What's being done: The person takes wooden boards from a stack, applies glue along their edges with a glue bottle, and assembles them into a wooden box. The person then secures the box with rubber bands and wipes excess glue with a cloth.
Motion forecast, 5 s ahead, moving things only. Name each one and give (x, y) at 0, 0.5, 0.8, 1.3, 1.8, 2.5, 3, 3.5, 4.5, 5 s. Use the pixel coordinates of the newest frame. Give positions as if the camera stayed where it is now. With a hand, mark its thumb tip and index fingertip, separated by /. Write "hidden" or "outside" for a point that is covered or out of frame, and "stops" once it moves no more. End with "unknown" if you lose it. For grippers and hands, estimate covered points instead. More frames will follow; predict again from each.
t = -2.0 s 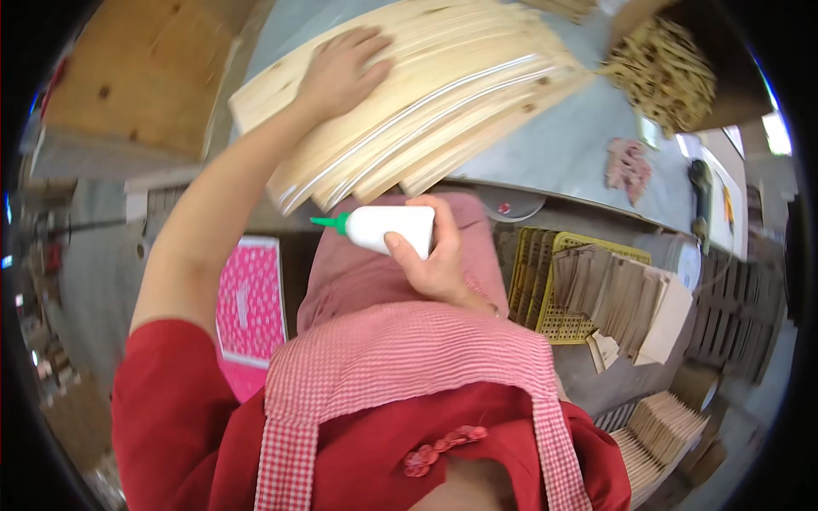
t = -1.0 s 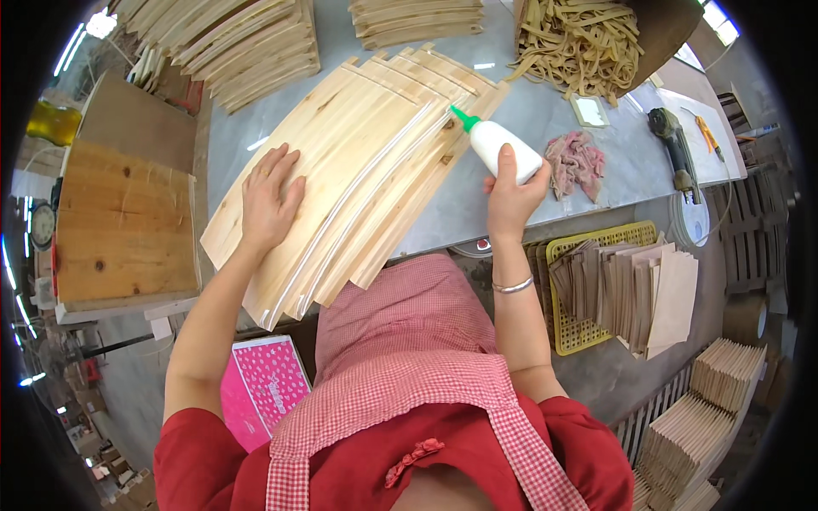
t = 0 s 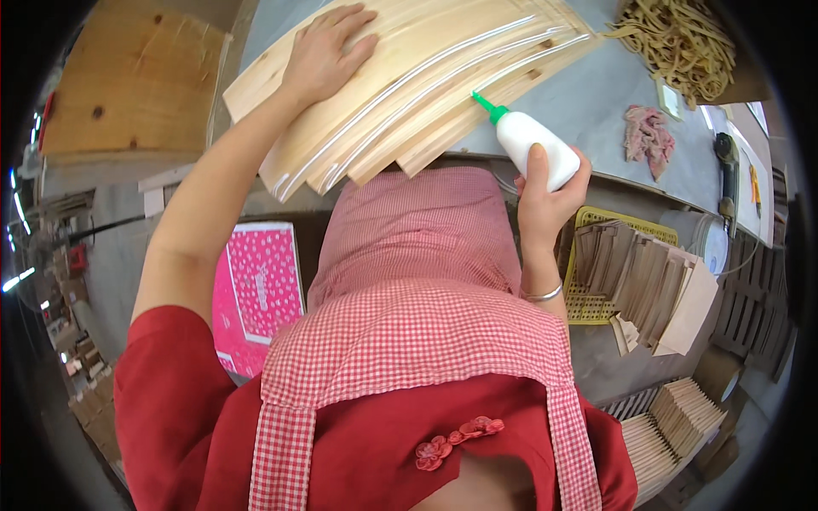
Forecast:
white glue bottle with green nozzle: (534, 147) (444, 204) (426, 207) (624, 138) (652, 86) (627, 93) (506, 180) (492, 200) (681, 152) (688, 165)
tapered wooden board: (358, 74) (358, 74) (358, 74) (358, 74) (358, 74) (358, 74) (358, 74) (358, 74) (358, 74) (373, 29)
left hand: (371, 40)/(368, 14) (374, 40)/(369, 15) (300, 29)/(294, 17) (323, 166)/(367, 157) (300, 158)/(357, 147) (301, 152)/(361, 142) (309, 146)/(370, 134) (311, 144)/(376, 135) (285, 171)/(322, 165) (228, 108)/(261, 83)
right hand: (534, 146)/(558, 147) (439, 211)/(473, 187) (433, 210)/(459, 185) (638, 145)/(630, 147) (659, 84)/(657, 101) (627, 88)/(643, 101) (503, 184)/(541, 162) (488, 207)/(528, 177) (677, 155)/(693, 172) (592, 125)/(611, 109)

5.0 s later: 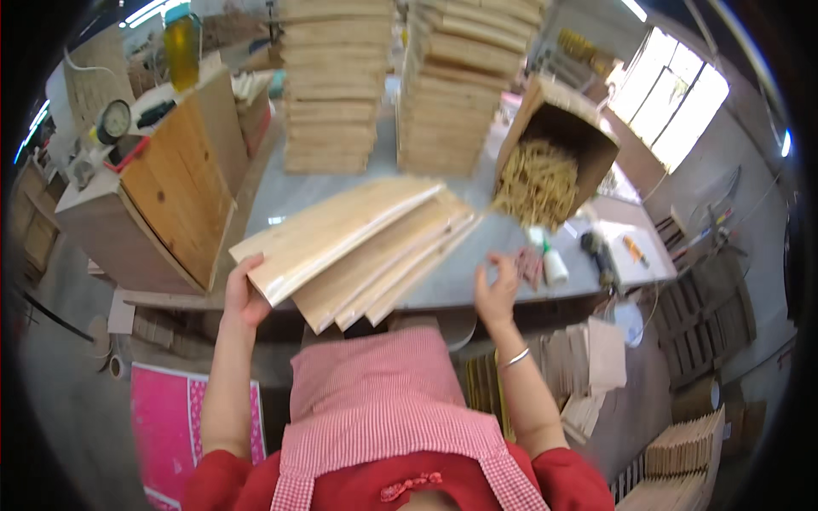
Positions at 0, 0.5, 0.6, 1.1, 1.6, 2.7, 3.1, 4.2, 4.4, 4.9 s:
tapered wooden board: (335, 227) (316, 188) (312, 191) (283, 202) (308, 229) (262, 241) (244, 239) (324, 237) (341, 244) (332, 246)
tapered wooden board: (371, 259) (378, 235) (378, 234) (568, 124) (586, 96) (584, 128) stops
tapered wooden board: (399, 270) (399, 270) (399, 270) (399, 270) (399, 270) (403, 271) (334, 259) (295, 238) stops
left hand: (261, 255)/(276, 248) (232, 283)/(255, 249) (225, 290)/(248, 254) (203, 315)/(225, 288) (244, 324)/(266, 302) (218, 330)/(237, 311) (203, 348)/(222, 322) (341, 302)/(330, 289) (357, 311)/(349, 301) (353, 316)/(347, 306)
right hand: (480, 269)/(489, 256) (298, 301)/(294, 275) (305, 299)/(299, 276) (667, 224)/(665, 191) (617, 135)/(614, 121) (401, 351)/(385, 315) (310, 337)/(293, 313) (415, 340)/(393, 313) (414, 340)/(393, 313) (499, 269)/(507, 258)

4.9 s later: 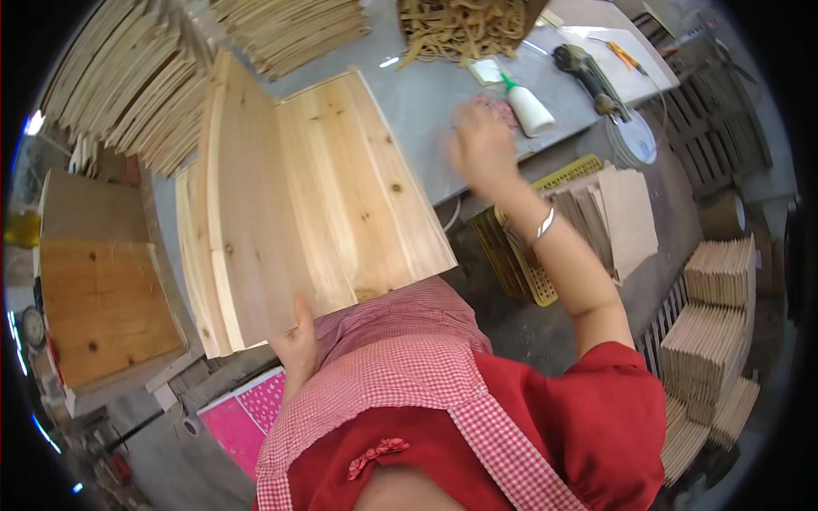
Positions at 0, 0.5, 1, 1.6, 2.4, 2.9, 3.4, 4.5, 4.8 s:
tapered wooden board: (252, 211) (248, 203) (254, 200) (253, 208) (252, 213) (269, 212) (267, 202) (253, 194) (251, 186)
small square plywood panel: hidden (641, 224) (627, 121) (285, 71) (294, 63) (289, 65) (288, 64) (285, 63) (288, 57)
left hand: (298, 300)/(287, 289) (293, 290)/(274, 278) (298, 294)/(286, 283) (302, 303)/(291, 293) (301, 305)/(291, 297) (321, 309)/(309, 301) (321, 308)/(311, 300) (312, 308)/(298, 295) (312, 329)/(287, 298)
right hand: (449, 146)/(454, 126) (581, 178)/(607, 173) (656, 158)/(653, 139) (313, 44)/(312, 39) (308, 39)/(306, 37) (289, 52)/(296, 36) (290, 53)/(301, 41) (285, 53)/(290, 36) outside

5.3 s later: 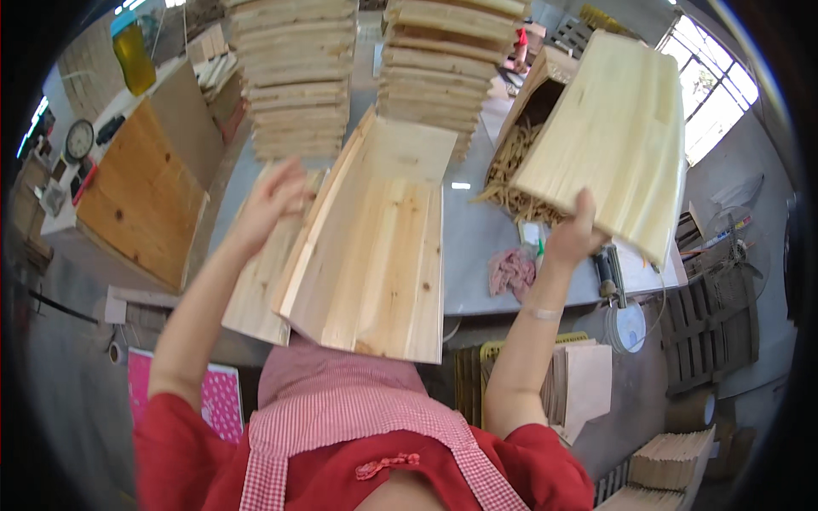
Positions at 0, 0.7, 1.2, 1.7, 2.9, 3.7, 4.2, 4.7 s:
tapered wooden board: (330, 224) (330, 246) (343, 254) (350, 262) (356, 247) stops
tapered wooden board: (611, 141) (492, 262) (465, 253) (470, 255) (472, 253) hidden hidden (421, 361)
tapered wooden board: (262, 281) (262, 281) (262, 281) (262, 281) (262, 281) (396, 154) (404, 209) (394, 213)
left hand: (299, 183)/(298, 160) (392, 120)/(391, 120) (386, 123)/(382, 126) (388, 124)/(381, 129) (227, 334)/(252, 334) (334, 287)/(331, 220) (328, 314)/(321, 270) (301, 307)/(295, 261)
right hand: (584, 196)/(600, 189) (493, 339)/(510, 324) (459, 340)/(473, 323) (456, 348)/(470, 329) (548, 325)/(540, 317) (386, 417)/(352, 395) (452, 303)/(442, 287) (434, 296)/(420, 270)

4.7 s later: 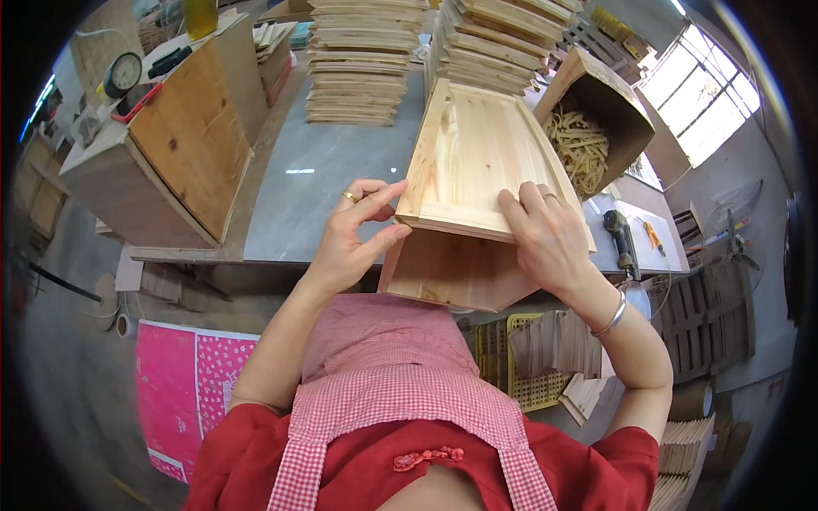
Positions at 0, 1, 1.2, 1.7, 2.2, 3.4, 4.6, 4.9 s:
tapered wooden board: (514, 284) (541, 283) (532, 280) (528, 288) hidden hidden hidden hidden
tapered wooden board: (483, 160) (490, 177) (484, 174) (468, 179) (472, 193) (472, 194) (473, 183) (473, 182)
tapered wooden board: (445, 275) (487, 274) (477, 270) (462, 278) (449, 273) (424, 290) (424, 297) (424, 299)
left hand: (404, 233)/(405, 187) (391, 232)/(397, 197) (389, 237)/(394, 197) (418, 131)/(405, 114) (435, 142)/(427, 118) (425, 138)/(416, 117) stops
right hand: (525, 224)/(516, 201) (552, 265)/(569, 231) (554, 267)/(564, 239) (558, 183)/(550, 162) (545, 177)/(535, 146) (567, 181)/(568, 183) (549, 138)/(549, 139) (567, 113)/(567, 116)

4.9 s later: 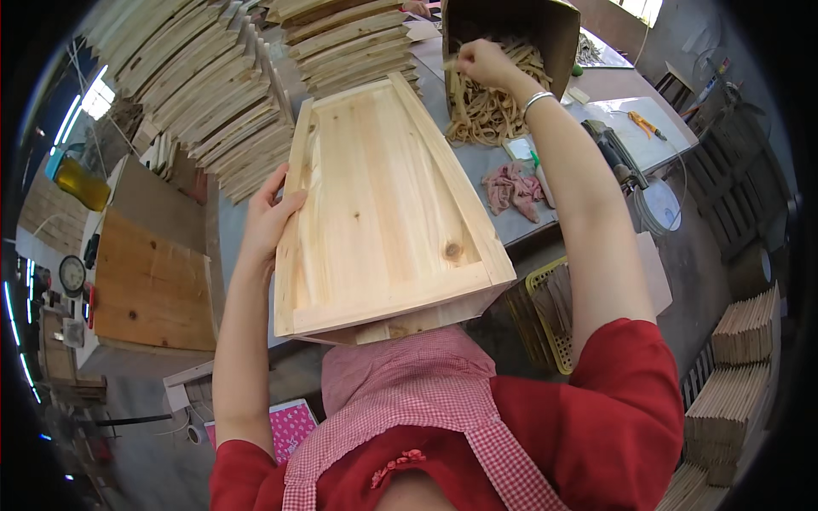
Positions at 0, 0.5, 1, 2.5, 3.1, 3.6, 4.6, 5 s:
tapered wooden board: hidden (324, 332) (324, 332) (324, 332) (324, 332) (302, 254) hidden hidden
tan rubber band: (452, 64) (309, 169) (368, 321) (346, 237) (346, 237) (318, 166) (374, 181) (374, 181)
left hand: (302, 194)/(290, 165) (313, 216)/(274, 151) (270, 362)/(245, 371) (478, 282)/(499, 241) (437, 316)/(455, 276) (335, 338)/(299, 279) (314, 334)/(286, 294) (287, 337)/(275, 300)
right hand: (465, 47)/(468, 49) (344, 189)/(335, 172) (502, 265)/(527, 263) (494, 211)/(498, 201) (479, 118)/(482, 111) (346, 140)/(352, 135) (486, 139)/(491, 138) (483, 168)/(484, 163)

